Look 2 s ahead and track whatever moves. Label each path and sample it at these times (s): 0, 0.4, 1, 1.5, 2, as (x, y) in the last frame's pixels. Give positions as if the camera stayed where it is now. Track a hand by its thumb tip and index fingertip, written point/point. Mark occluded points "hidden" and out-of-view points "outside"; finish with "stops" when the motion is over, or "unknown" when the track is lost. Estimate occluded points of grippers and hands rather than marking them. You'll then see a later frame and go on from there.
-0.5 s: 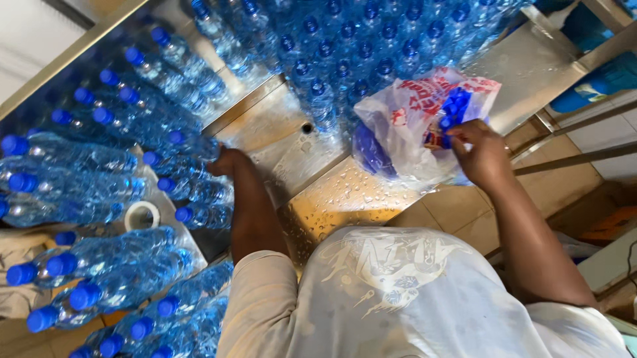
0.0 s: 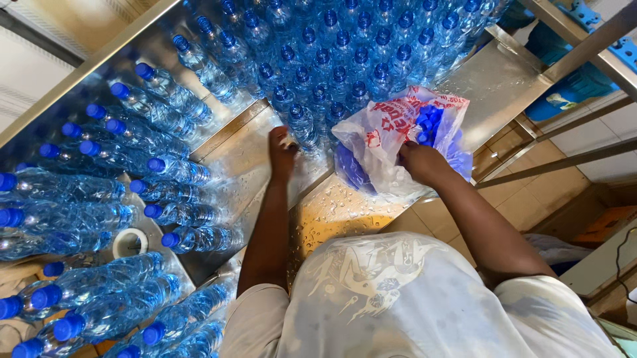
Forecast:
clear plastic water bottle: (304, 132) (299, 142) (333, 204) (331, 211) (326, 188)
blue bottle cap: hidden (418, 147) hidden hidden (379, 170)
left hand: (302, 144)/(279, 117) (323, 134)/(294, 123) (344, 195)/(332, 186) (351, 216)/(340, 184) (292, 206)/(289, 183)
right hand: (399, 165)/(394, 156) (411, 148)/(405, 139) (322, 195)/(316, 182) (328, 200)/(319, 189) (377, 154)/(361, 152)

